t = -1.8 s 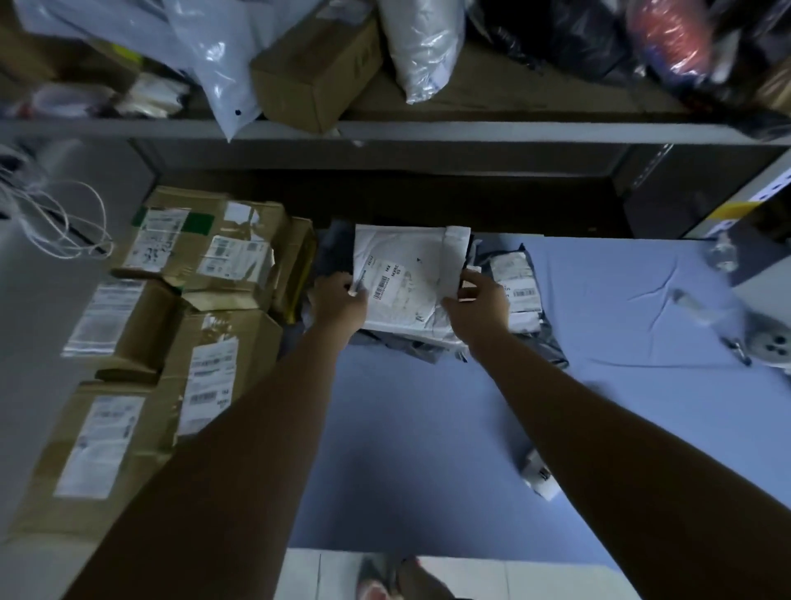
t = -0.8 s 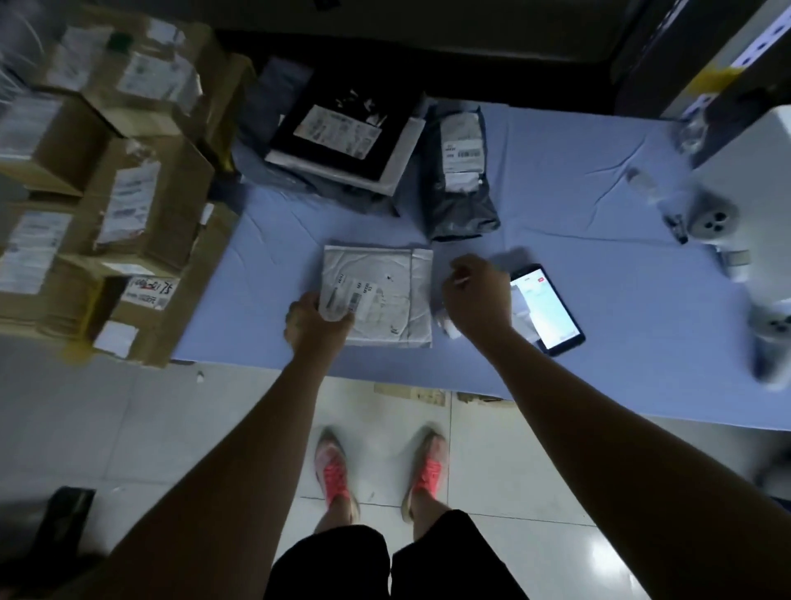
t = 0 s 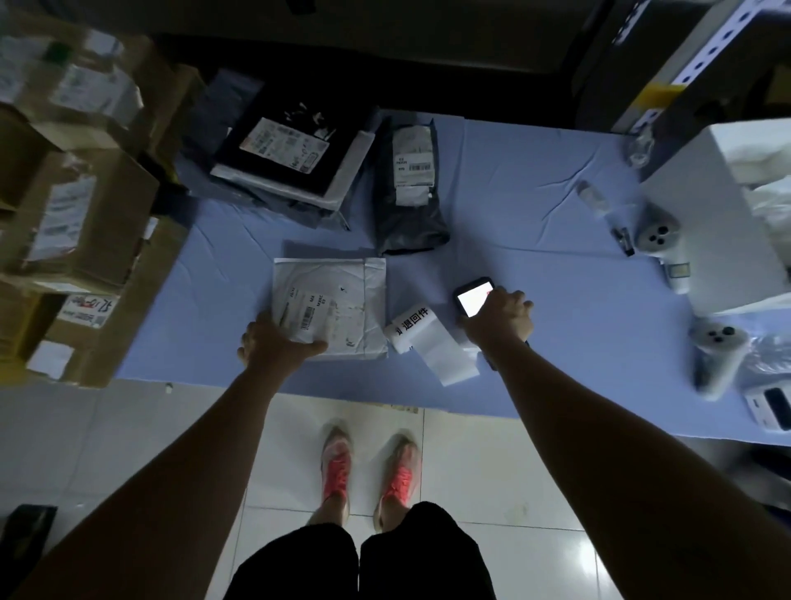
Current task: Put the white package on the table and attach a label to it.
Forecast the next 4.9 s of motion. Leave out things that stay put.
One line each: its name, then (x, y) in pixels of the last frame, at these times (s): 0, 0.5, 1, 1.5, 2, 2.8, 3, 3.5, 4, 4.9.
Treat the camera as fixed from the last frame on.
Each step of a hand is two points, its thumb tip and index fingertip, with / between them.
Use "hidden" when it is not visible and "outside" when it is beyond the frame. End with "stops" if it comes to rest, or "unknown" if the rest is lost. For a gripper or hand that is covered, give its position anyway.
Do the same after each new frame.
white padded envelope with barcode: (330, 308) (329, 282) (322, 278) (324, 277) (330, 288) stops
black smartphone: (489, 320) (430, 275) (400, 310) (415, 312) (466, 304) (486, 319) stops
white label roll with backing strip: (428, 341) (428, 341) (428, 341) (428, 341) (428, 341) (435, 329) (429, 322) (421, 329) (418, 329) (410, 328)
small white printed label: hidden hidden hidden hidden hidden hidden hidden hidden (384, 293) (331, 268)
left hand: (326, 343)/(267, 314) (314, 316)/(276, 286) (306, 315)/(274, 286) (309, 308)/(276, 278) (307, 311)/(287, 289) (413, 316)/(407, 319) (409, 299)/(405, 308) (408, 300)/(395, 320) (368, 286)/(367, 303) (323, 265)/(323, 268)
right hand: (462, 318)/(500, 297) (396, 284)/(428, 243) (368, 337)/(382, 283) (377, 336)/(399, 285) (433, 303)/(471, 278) (453, 297)/(493, 284) (419, 292)/(424, 296) (425, 301)/(417, 294) (444, 315)/(433, 305) (337, 266)/(344, 245)

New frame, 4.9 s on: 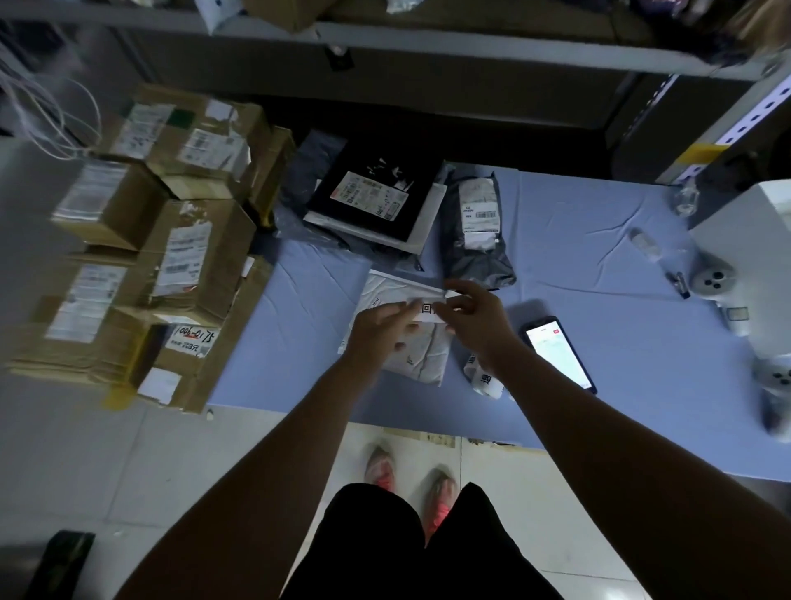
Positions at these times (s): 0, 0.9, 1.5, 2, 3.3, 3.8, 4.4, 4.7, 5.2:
white padded envelope with barcode: (402, 329) (402, 329) (402, 329) (402, 333) outside outside (106, 293) (164, 305) (175, 312)
small white printed label: (428, 309) (416, 302) (418, 312) (413, 313) outside outside (112, 281) (168, 296) (178, 307)
left hand: (424, 307)/(416, 309) (406, 295)/(407, 295) (388, 314)/(404, 305) (368, 323)/(366, 320) outside outside (82, 293)/(81, 278) (149, 308)/(146, 293) (156, 319)/(156, 299)
right hand: (434, 307)/(439, 289) (429, 302)/(433, 297) (433, 310)/(442, 306) (422, 323)/(452, 306) outside outside (120, 289)/(135, 275) (174, 304)/(188, 289) (187, 316)/(196, 303)

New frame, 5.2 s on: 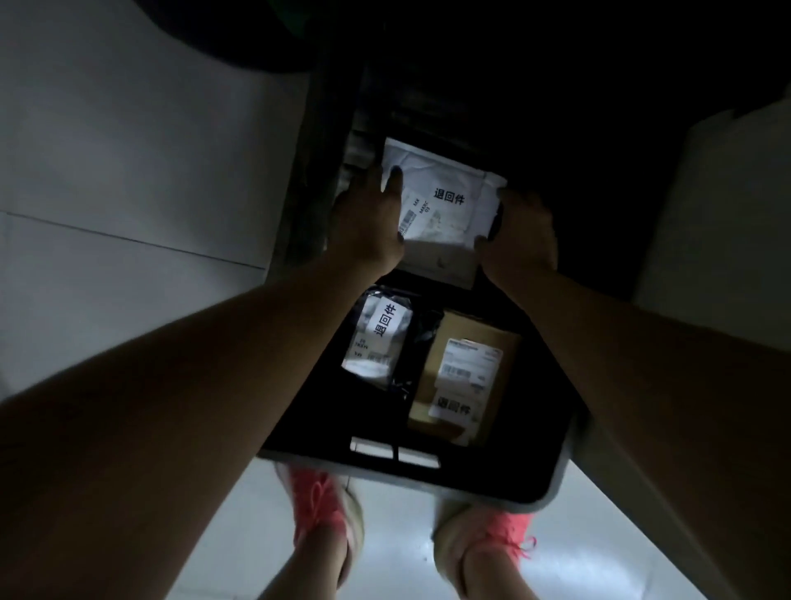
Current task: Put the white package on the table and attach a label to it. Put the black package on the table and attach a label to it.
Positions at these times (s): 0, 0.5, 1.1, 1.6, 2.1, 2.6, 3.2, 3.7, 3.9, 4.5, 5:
white padded envelope with barcode: (439, 213) (451, 238) (451, 238) hidden hidden hidden hidden hidden hidden hidden hidden
small white printed label: (450, 197) (463, 206) (463, 206) hidden hidden hidden hidden hidden hidden hidden hidden

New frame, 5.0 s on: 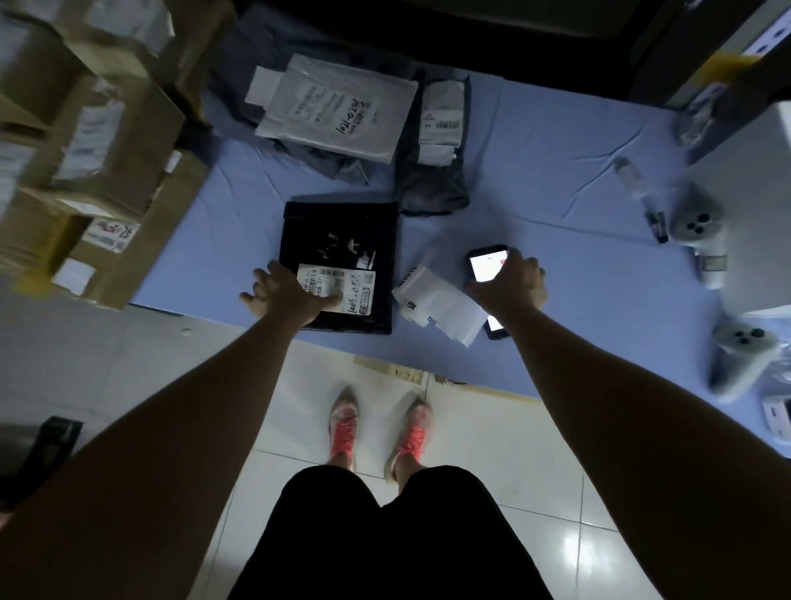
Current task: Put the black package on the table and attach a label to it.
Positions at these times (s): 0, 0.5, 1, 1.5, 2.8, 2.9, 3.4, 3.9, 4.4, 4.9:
black smartphone: (496, 291) (405, 247) (389, 270) (404, 273) (492, 277) stops
black package: (337, 267) (331, 259) (306, 232) (308, 233) (310, 245) stops
left hand: (343, 297)/(270, 270) (321, 299)/(287, 236) (297, 285)/(257, 216) (298, 283)/(263, 219) (424, 272)/(419, 278) (427, 270)/(423, 278) (426, 270)/(427, 275) (396, 253)/(387, 261) (368, 245)/(352, 212) (280, 207)/(297, 186)
right hand: (467, 282)/(508, 258) (368, 269)/(389, 203) (353, 303)/(351, 231) (366, 302)/(368, 231) (439, 234)/(457, 259) (426, 255)/(454, 271) (434, 265)/(446, 276) (440, 269)/(454, 280) (372, 226)/(368, 235) (316, 211)/(315, 202)

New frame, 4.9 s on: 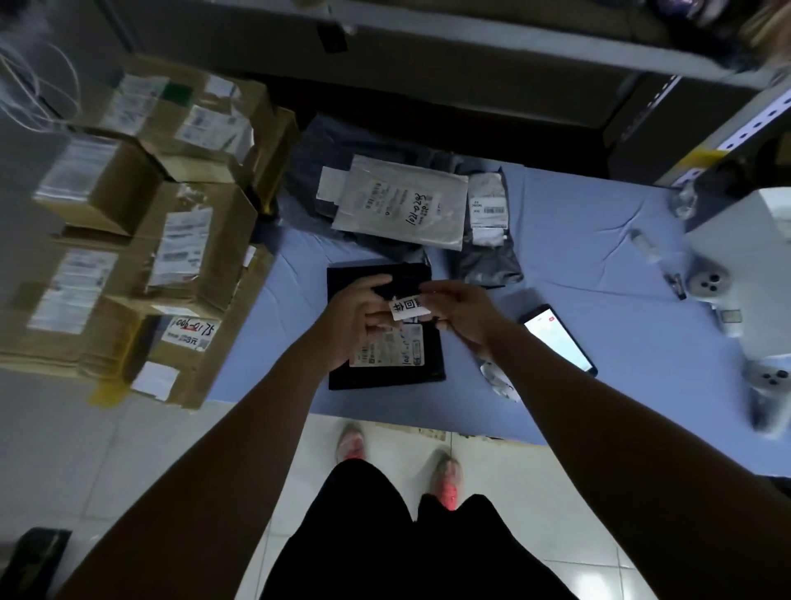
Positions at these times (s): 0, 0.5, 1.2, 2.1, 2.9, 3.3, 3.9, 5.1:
black package: (384, 325) (384, 325) (384, 325) (384, 325) (324, 325) (44, 332) outside (119, 288)
small white printed label: (409, 306) (380, 328) (366, 301) (364, 306) (302, 308) outside outside (115, 276)
left hand: (385, 301)/(396, 280) (385, 310)/(390, 298) (355, 295)/(356, 296) (347, 308)/(334, 296) (284, 331)/(271, 304) outside outside (99, 291)/(98, 272)
right hand: (419, 302)/(417, 295) (390, 319)/(389, 285) (378, 307)/(387, 289) (397, 300)/(404, 295) (349, 318)/(368, 283) (91, 322)/(115, 280) outside (128, 288)/(148, 271)

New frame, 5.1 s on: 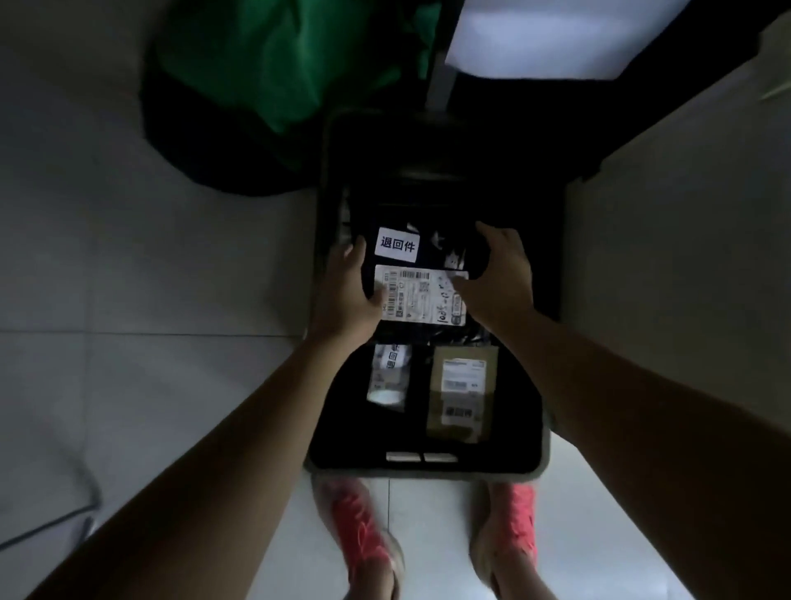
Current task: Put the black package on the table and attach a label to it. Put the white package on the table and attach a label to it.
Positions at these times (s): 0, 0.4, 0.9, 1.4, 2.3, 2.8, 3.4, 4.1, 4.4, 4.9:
small white printed label: (397, 244) (396, 252) (403, 261) (403, 261) hidden hidden hidden hidden hidden hidden
left hand: (382, 289)/(358, 238) (386, 286)/(371, 244) (401, 310)/(382, 255) unknown
right hand: (453, 276)/(482, 225) (431, 275)/(450, 244) (481, 307)/(477, 241) unknown

